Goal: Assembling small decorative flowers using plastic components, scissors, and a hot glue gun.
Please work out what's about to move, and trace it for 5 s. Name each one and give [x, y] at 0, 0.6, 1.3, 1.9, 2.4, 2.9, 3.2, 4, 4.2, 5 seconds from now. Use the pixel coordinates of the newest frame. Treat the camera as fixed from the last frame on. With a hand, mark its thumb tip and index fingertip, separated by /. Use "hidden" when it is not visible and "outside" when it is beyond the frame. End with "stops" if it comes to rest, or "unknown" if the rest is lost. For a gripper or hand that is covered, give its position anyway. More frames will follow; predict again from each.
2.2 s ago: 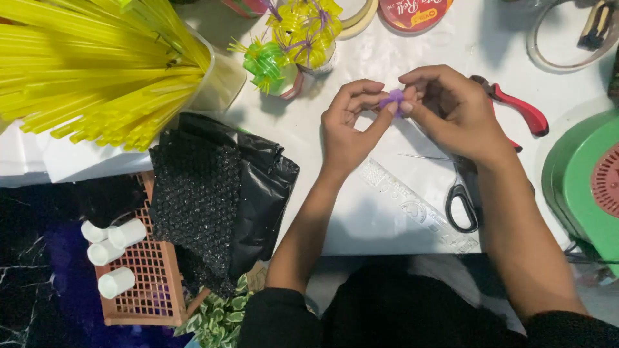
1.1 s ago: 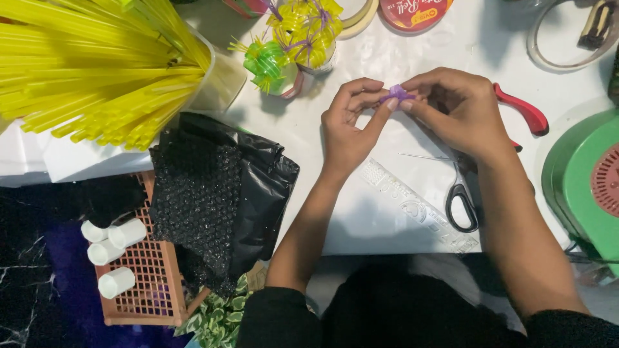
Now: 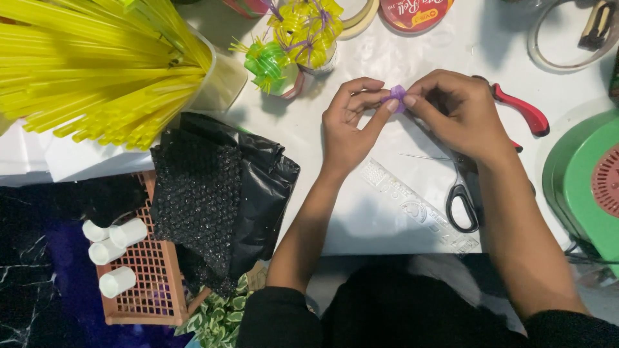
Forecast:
small purple plastic flower: [397, 98] [396, 97] [396, 99] [395, 96] [394, 98] [394, 99] [395, 98] [408, 80] stops
small yellow fringed straw piece: hidden hidden hidden hidden hidden hidden hidden [383, 100] [397, 102] [411, 100]
left hand: [395, 105]/[379, 87] [395, 101]/[381, 81] [392, 102]/[376, 90] [392, 102]/[364, 93] [393, 104]/[370, 94] [392, 103]/[368, 95] [392, 104]/[364, 98] [371, 95]/[380, 83] [384, 100]/[382, 82] [402, 113]/[402, 101]
right hand: [404, 97]/[407, 100] [408, 104]/[407, 101] [405, 100]/[405, 98] [405, 100]/[404, 97] [405, 102]/[404, 99] [402, 102]/[400, 98] [402, 100]/[401, 97] [422, 77]/[421, 78] [434, 65]/[434, 60] [420, 92]/[414, 91]

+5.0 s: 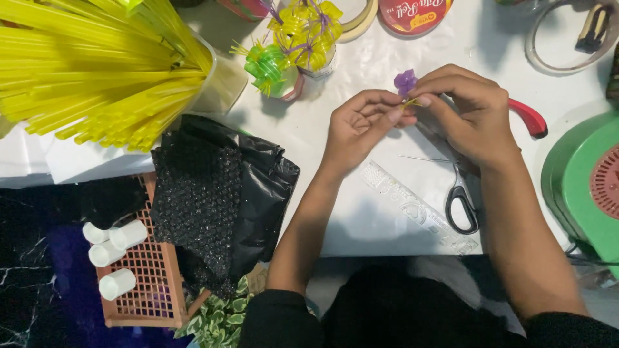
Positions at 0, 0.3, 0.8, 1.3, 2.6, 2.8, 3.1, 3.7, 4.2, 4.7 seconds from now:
small yellow fringed straw piece: [409, 102] [412, 110] [409, 110] [403, 97] [413, 98] [412, 102] [411, 98] [412, 99] [387, 87] [391, 104]
left hand: [400, 116]/[400, 103] [401, 119]/[402, 110] [402, 120]/[399, 101] [392, 106]/[376, 96] [400, 113]/[384, 104] [403, 116]/[387, 107] [400, 110]/[383, 105] [404, 110]/[403, 103] [381, 100]/[381, 91] [388, 117]/[394, 106]
right hand: [418, 95]/[412, 94] [417, 96]/[412, 97] [420, 96]/[413, 97] [397, 106]/[404, 95] [407, 99]/[412, 100] [418, 95]/[424, 98] [413, 97]/[427, 85] [412, 94]/[413, 98] [395, 187]/[407, 169] [400, 205]/[418, 179]

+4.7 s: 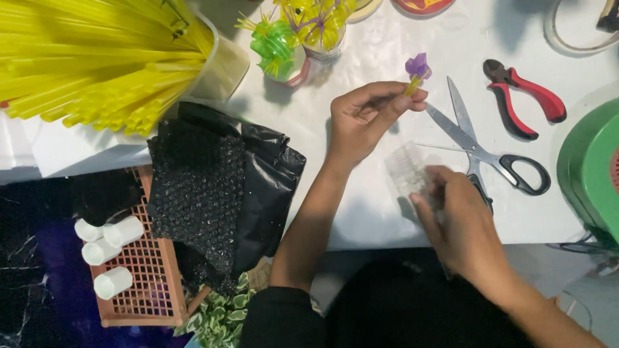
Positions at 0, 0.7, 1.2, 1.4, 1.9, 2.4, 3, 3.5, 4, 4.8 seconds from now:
small yellow fringed straw piece: [412, 87] [452, 112] [455, 114] [455, 115] [454, 113] [454, 115] [455, 119] [452, 122] [457, 129] [455, 142]
clear plastic ruler: [427, 205] [484, 136] [479, 144] [481, 142] [483, 142] [488, 139] [490, 142] [488, 140] [487, 143] [480, 157]
left hand: [409, 101]/[414, 90] [443, 120]/[447, 110] [443, 123]/[447, 110] [443, 124]/[450, 110] [439, 122]/[447, 111] [442, 123]/[448, 112] [443, 124]/[451, 112] [441, 125]/[449, 111] [443, 130]/[454, 121] [447, 142]/[455, 133]
right hand: [414, 197]/[432, 169] [461, 116]/[481, 74] [471, 116]/[456, 93] [469, 115]/[466, 80] [472, 119]/[470, 83] [471, 118]/[479, 76] [475, 119]/[470, 80] [454, 134]/[471, 77] [452, 141]/[460, 81] [464, 125]/[456, 125]

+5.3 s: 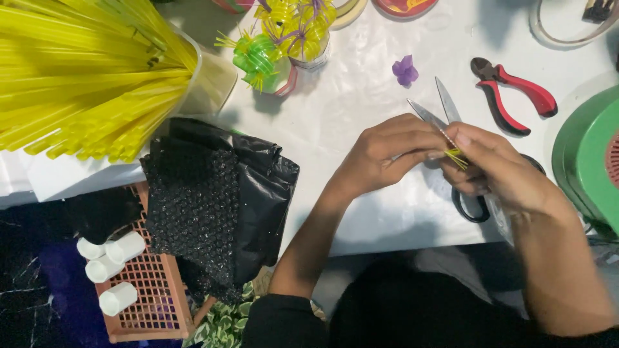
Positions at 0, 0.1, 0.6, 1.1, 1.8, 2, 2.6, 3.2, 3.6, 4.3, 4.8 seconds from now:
small yellow fringed straw piece: [453, 155] [456, 156] [453, 142] [446, 143] [444, 136] [445, 136] [450, 147] [451, 145] [443, 136] [437, 145] [445, 149]
clear plastic ruler: [477, 184] [480, 185] [490, 158] [486, 161] [478, 155] [476, 159] [473, 190] [486, 161] [474, 166] [463, 174] [475, 164]
left hand: [437, 154]/[448, 147] [434, 153]/[446, 151] [438, 146]/[446, 134] [437, 149]/[437, 136] [431, 140]/[433, 135] [432, 141]/[439, 134] [434, 143]/[441, 138] [439, 150]/[440, 136] [433, 136]/[430, 132] [428, 150]/[436, 146] [437, 145]/[440, 138]
right hand: [454, 136]/[447, 160] [464, 134]/[431, 161] [487, 134]/[469, 140] [463, 148]/[461, 142] [455, 141]/[469, 133] [454, 141]/[465, 137] [459, 138]/[437, 165] [471, 139]/[469, 151] [459, 140]/[456, 157] [449, 134]/[444, 162] [455, 137]/[456, 154]

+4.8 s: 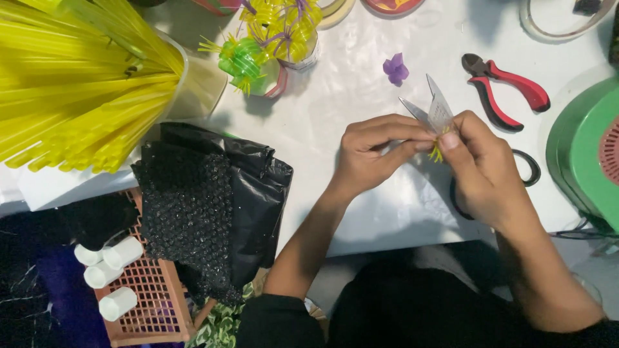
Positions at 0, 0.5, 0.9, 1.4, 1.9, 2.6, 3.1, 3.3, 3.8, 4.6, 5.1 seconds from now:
small yellow fringed straw piece: [437, 148] [430, 152] [426, 156] [427, 148] [437, 144] [436, 143] [431, 143] [435, 142] [441, 143] [442, 153] [440, 146]
clear plastic ruler: [468, 162] [479, 155] [470, 162] [470, 164] [462, 181] [486, 154] [474, 162] [471, 164] [467, 169] [468, 192] [483, 160]
left hand: [428, 145]/[432, 138] [421, 156]/[424, 142] [423, 151]/[431, 142] [418, 152]/[430, 138] [424, 140]/[434, 132] [426, 144]/[433, 130] [422, 145]/[432, 132] [423, 145]/[432, 132] [422, 146]/[435, 135] [425, 154]/[435, 149] [425, 151]/[433, 140]
right hand: [447, 135]/[449, 153] [487, 124]/[466, 155] [440, 155]/[462, 144] [442, 141]/[478, 148] [450, 128]/[457, 159] [450, 148]/[483, 142] [442, 148]/[472, 152] [442, 151]/[472, 149] [441, 143]/[467, 153] [455, 137]/[462, 176] [463, 139]/[472, 154]

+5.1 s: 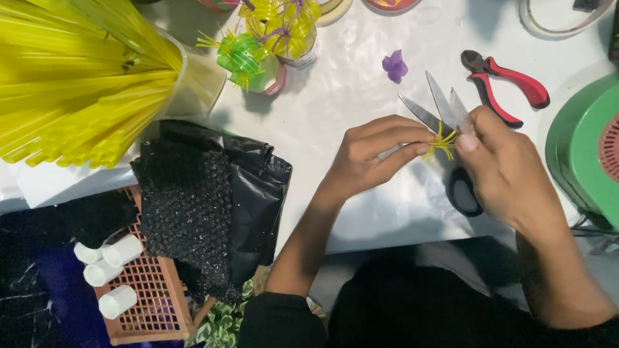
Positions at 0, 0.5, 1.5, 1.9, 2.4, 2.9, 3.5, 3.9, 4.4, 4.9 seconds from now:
small yellow fringed straw piece: [440, 143] [439, 139] [445, 150] [440, 139] [443, 144] [441, 156] [435, 136] [437, 140] [442, 136] [437, 141]
clear plastic ruler: [483, 158] [472, 161] [467, 182] [485, 154] [475, 165] [462, 178] [479, 159] [471, 161] [469, 160] [467, 166]
left hand: [425, 148]/[432, 137] [424, 143]/[432, 131] [424, 146]/[435, 141] [422, 142]/[429, 134] [427, 150]/[441, 137] [423, 151]/[437, 144] [422, 137]/[423, 128] [426, 142]/[431, 127] [426, 142]/[429, 130] [426, 143]/[433, 137]
right hand: [463, 136]/[472, 151] [447, 142]/[470, 152] [456, 135]/[464, 176] [477, 126]/[473, 147] [446, 149]/[478, 153] [440, 140]/[457, 170] [476, 133]/[464, 157] [451, 141]/[456, 143] [438, 141]/[465, 143] [445, 138]/[469, 152]

